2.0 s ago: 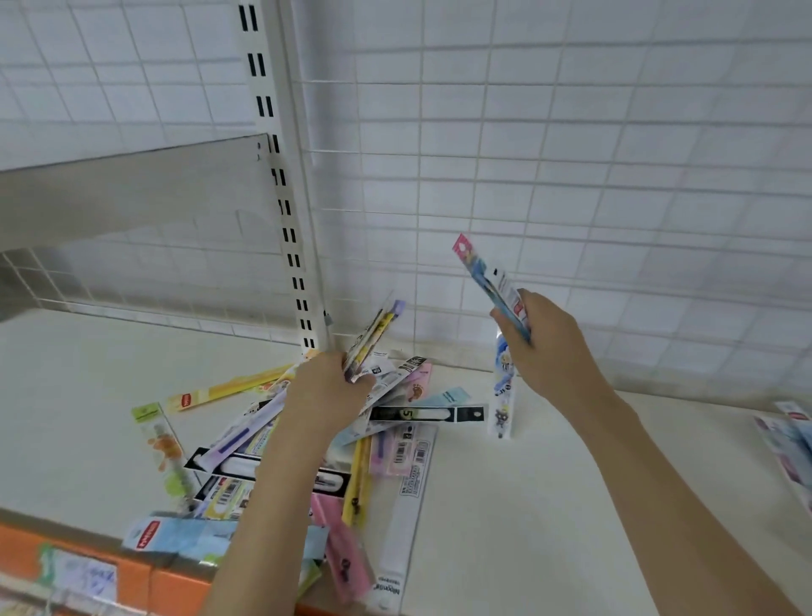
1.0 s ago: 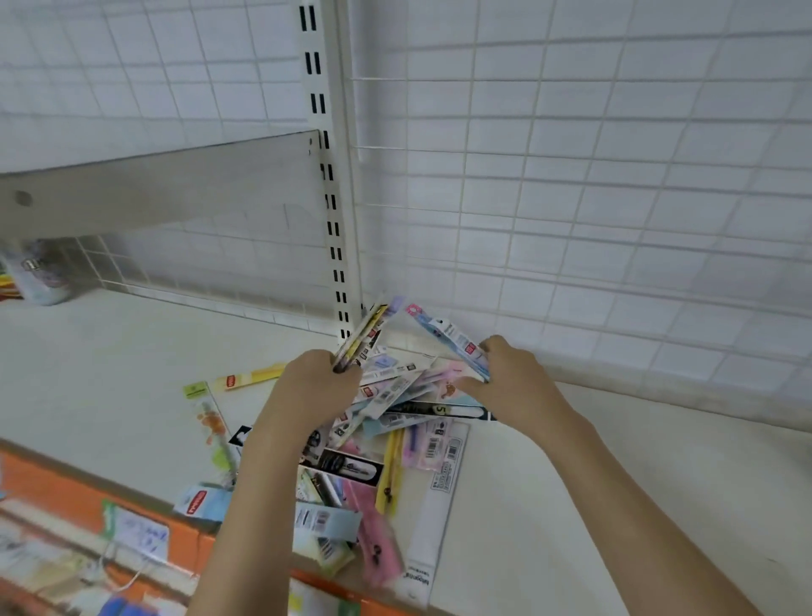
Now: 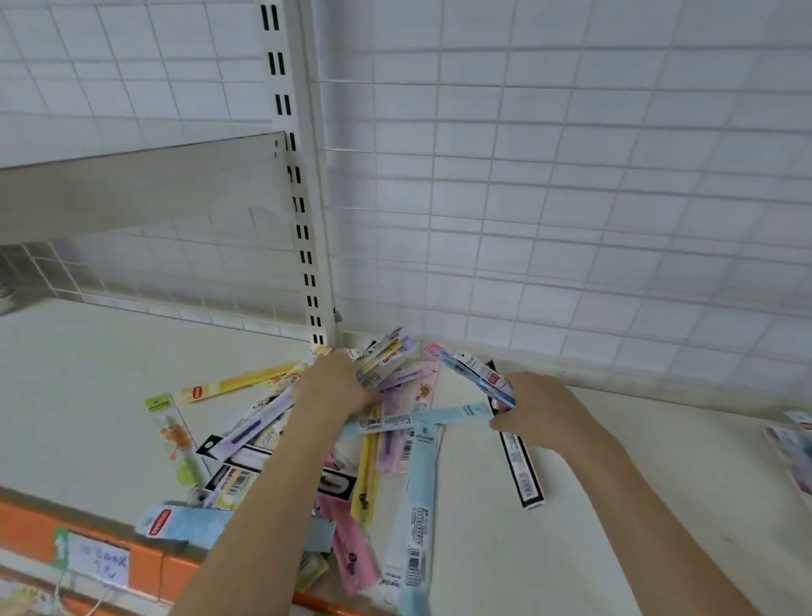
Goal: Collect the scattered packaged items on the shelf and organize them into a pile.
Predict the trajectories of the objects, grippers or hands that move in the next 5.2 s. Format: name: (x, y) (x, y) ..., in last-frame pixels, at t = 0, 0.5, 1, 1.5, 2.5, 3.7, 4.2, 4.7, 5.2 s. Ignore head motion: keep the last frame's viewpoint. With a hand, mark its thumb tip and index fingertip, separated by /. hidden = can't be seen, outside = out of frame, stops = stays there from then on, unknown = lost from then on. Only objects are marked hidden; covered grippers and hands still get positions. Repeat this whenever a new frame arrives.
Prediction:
bunch of yellow and purple pen refill packets: (381, 358) (362, 347) (294, 379) (391, 368) (355, 372) (322, 398) (316, 381) (382, 352) (386, 348)
bunch of blue and pink pen refill packets: (480, 377) (467, 372) (421, 438) (499, 425) (482, 441) (465, 438) (471, 433) (499, 398) (505, 382)
left hand: (386, 391)/(348, 378) (340, 384)/(332, 389) (308, 393)/(285, 442) (393, 393)/(367, 415) (350, 399)/(331, 426) (318, 420)/(303, 456) (315, 403)/(301, 435) (352, 380)/(347, 384) (354, 384)/(353, 392)
right hand: (496, 424)/(507, 413) (471, 401)/(494, 409) (399, 485)/(448, 478) (510, 464)/(523, 476) (477, 479)/(503, 480) (498, 483)/(504, 477) (504, 470)/(506, 471) (520, 437)/(535, 433) (521, 420)/(528, 426)

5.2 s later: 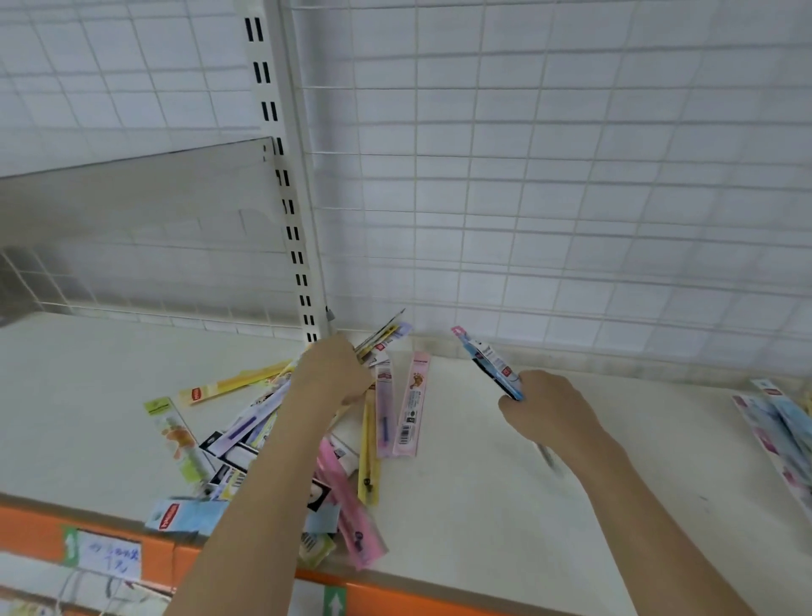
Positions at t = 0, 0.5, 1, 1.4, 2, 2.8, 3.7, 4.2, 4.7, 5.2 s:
bunch of yellow and purple pen refill packets: (378, 340) (333, 311) (316, 330) (296, 325) (326, 364) (268, 344) (212, 352) (223, 361) (326, 363) (325, 360)
bunch of blue and pink pen refill packets: (492, 366) (420, 350) (411, 370) (398, 346) (410, 363) (378, 400) (334, 419) (385, 417) (463, 395) (471, 380)
left hand: (349, 376)/(348, 384) (330, 341)/(316, 368) (317, 349)/(312, 347) (311, 340)/(299, 370) (330, 405)/(298, 405) (280, 355)/(282, 381) (231, 367)/(224, 396) (236, 385)/(227, 410) (326, 400)/(301, 403) (328, 382)/(322, 389)
right hand: (509, 401)/(516, 406) (420, 381)/(436, 385) (433, 397)/(434, 397) (403, 376)/(426, 365) (422, 390)/(430, 391) (363, 430)/(399, 428) (317, 458)/(362, 444) (392, 450)/(411, 452) (472, 428)/(480, 421) (463, 403)/(485, 406)

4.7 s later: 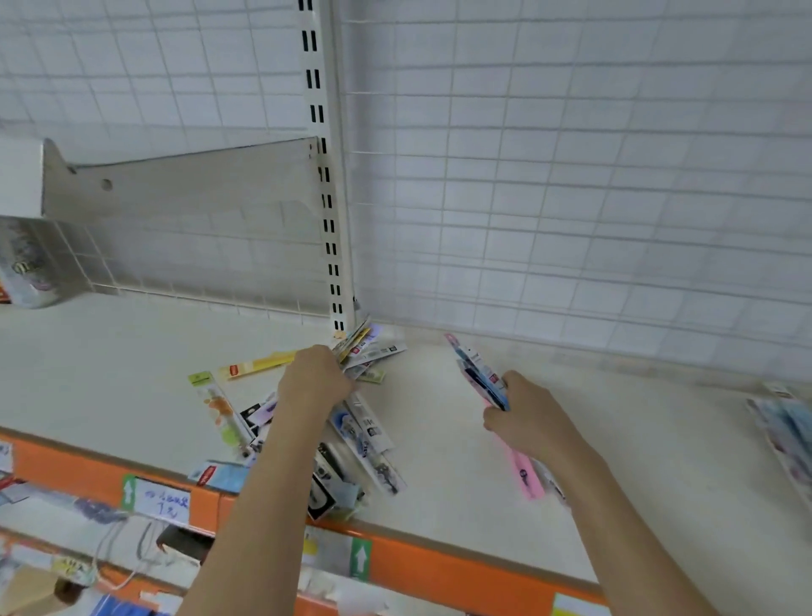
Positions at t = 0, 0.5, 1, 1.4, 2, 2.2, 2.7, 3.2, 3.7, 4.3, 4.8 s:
bunch of yellow and purple pen refill packets: (355, 345) (358, 340) (409, 323) (520, 325) (690, 364) (773, 393) outside outside outside hidden hidden
bunch of blue and pink pen refill packets: (483, 378) (492, 364) (569, 351) (747, 372) outside outside outside outside outside hidden hidden
left hand: (354, 380)/(332, 381) (359, 361)/(354, 366) (443, 330)/(430, 353) (543, 331)/(546, 334) (733, 380)/(688, 377) (802, 416)/(774, 409) outside outside (797, 427)/(737, 397) (388, 402)/(386, 415) (249, 386)/(254, 386)
right hand: (490, 411)/(498, 405) (482, 388)/(503, 392) (545, 362)/(557, 357) (695, 375)/(715, 377) outside outside outside outside outside (513, 442)/(508, 440) (400, 415)/(398, 416)

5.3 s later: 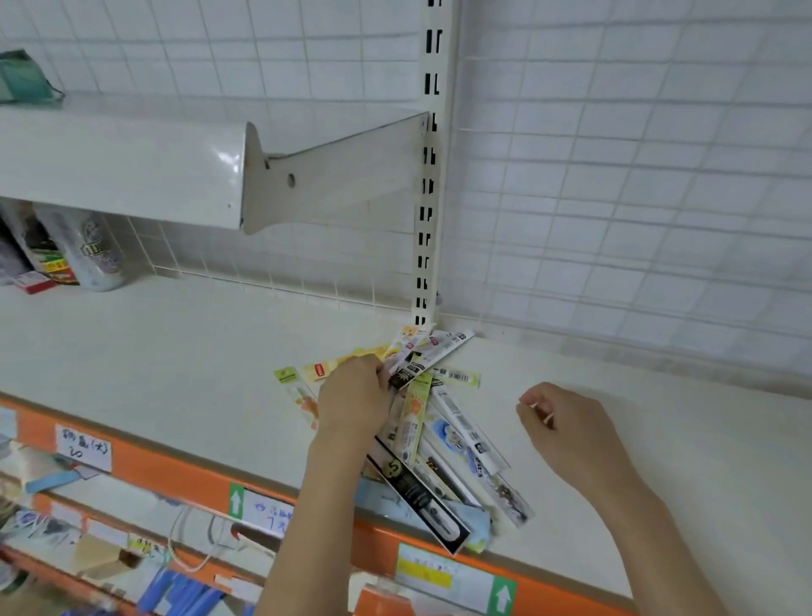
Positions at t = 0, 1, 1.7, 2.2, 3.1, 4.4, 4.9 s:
bunch of yellow and white pen refill packets: (401, 345) (354, 343) (350, 297) (268, 323) (290, 352) (366, 311) (392, 331)
bunch of black, green and blue pen refill packets: (429, 359) (448, 311) (420, 392) (349, 450) (429, 360) (484, 352) (486, 362)
left hand: (379, 365)/(379, 377) (341, 356)/(343, 376) (346, 319)/(338, 340) (262, 353)/(264, 359) (283, 376)/(276, 400) (350, 351)/(357, 356) (403, 382)/(379, 365)
right hand: (522, 406)/(518, 405) (484, 329)/(473, 316) (411, 411)/(450, 424) (352, 494)/(399, 467) (406, 380)/(450, 397) (480, 362)/(490, 386) (468, 386)/(494, 397)

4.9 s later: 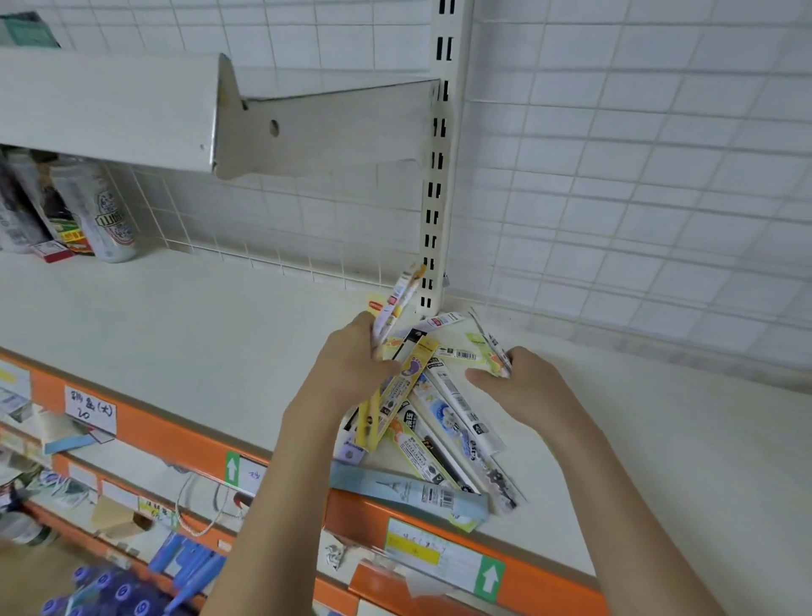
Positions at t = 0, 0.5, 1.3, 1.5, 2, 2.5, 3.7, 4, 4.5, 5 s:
bunch of yellow and white pen refill packets: (395, 309) (409, 329) (360, 307) (359, 310) (363, 320) (350, 301) (396, 316) (306, 299) (355, 287) (434, 305)
bunch of black, green and blue pen refill packets: (490, 344) (490, 349) (485, 349) (489, 350) (485, 352) (483, 350) (486, 343) (435, 322) (465, 301) (511, 314)
left hand: (404, 361)/(380, 342) (401, 361)/(386, 375) (372, 341)/(367, 342) (387, 335)/(385, 327) (378, 326)/(390, 331) (382, 292)/(387, 308) (386, 347)/(380, 361) (310, 314)/(319, 333) (374, 316)/(346, 326) (411, 323)/(402, 322)
right hand: (471, 368)/(496, 380) (485, 374)/(508, 390) (484, 377)/(508, 389) (487, 377)/(511, 390) (485, 379)/(508, 391) (483, 379)/(504, 390) (489, 367)/(508, 383) (437, 339)/(448, 354) (481, 313)/(497, 334) (513, 328)/(528, 348)

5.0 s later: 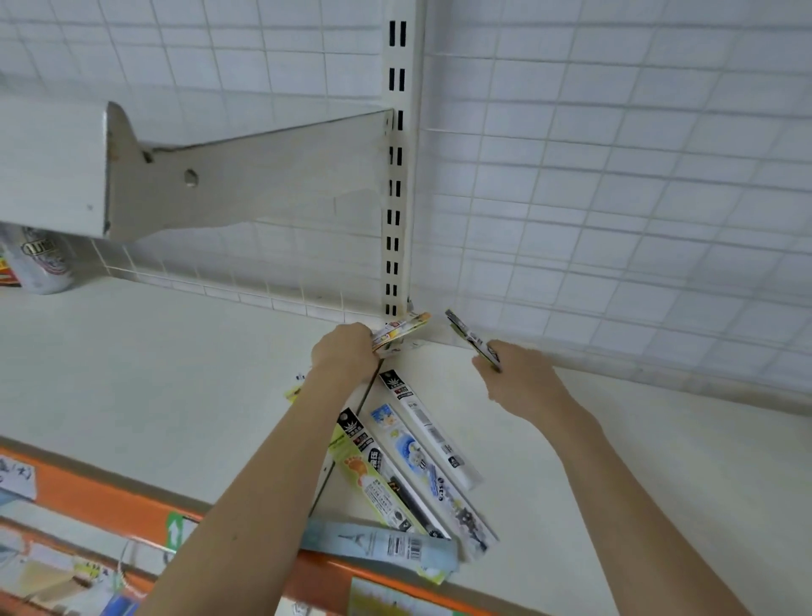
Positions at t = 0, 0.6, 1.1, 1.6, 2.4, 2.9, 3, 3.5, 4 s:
bunch of yellow and white pen refill packets: (398, 331) (317, 325) (309, 392) (295, 400) (281, 406) (277, 404) (275, 406) (228, 408) (362, 346)
bunch of black, green and blue pen refill packets: (475, 340) (418, 391) (436, 396) (421, 424) (368, 448) (396, 419) (391, 415) (349, 474) (524, 367)
left hand: (374, 351)/(365, 350) (320, 347)/(295, 360) (293, 424)/(273, 437) (278, 433)/(262, 440) (266, 439)/(252, 451) (263, 437)/(246, 454) (261, 438)/(244, 455) (217, 440)/(195, 467) (362, 368)/(348, 377)
right hand: (478, 355)/(493, 375) (444, 420)/(454, 420) (474, 426)/(476, 433) (412, 450)/(448, 455) (361, 491)/(405, 482) (421, 440)/(423, 424) (407, 433)/(418, 426) (352, 527)/(379, 497) (509, 390)/(531, 374)

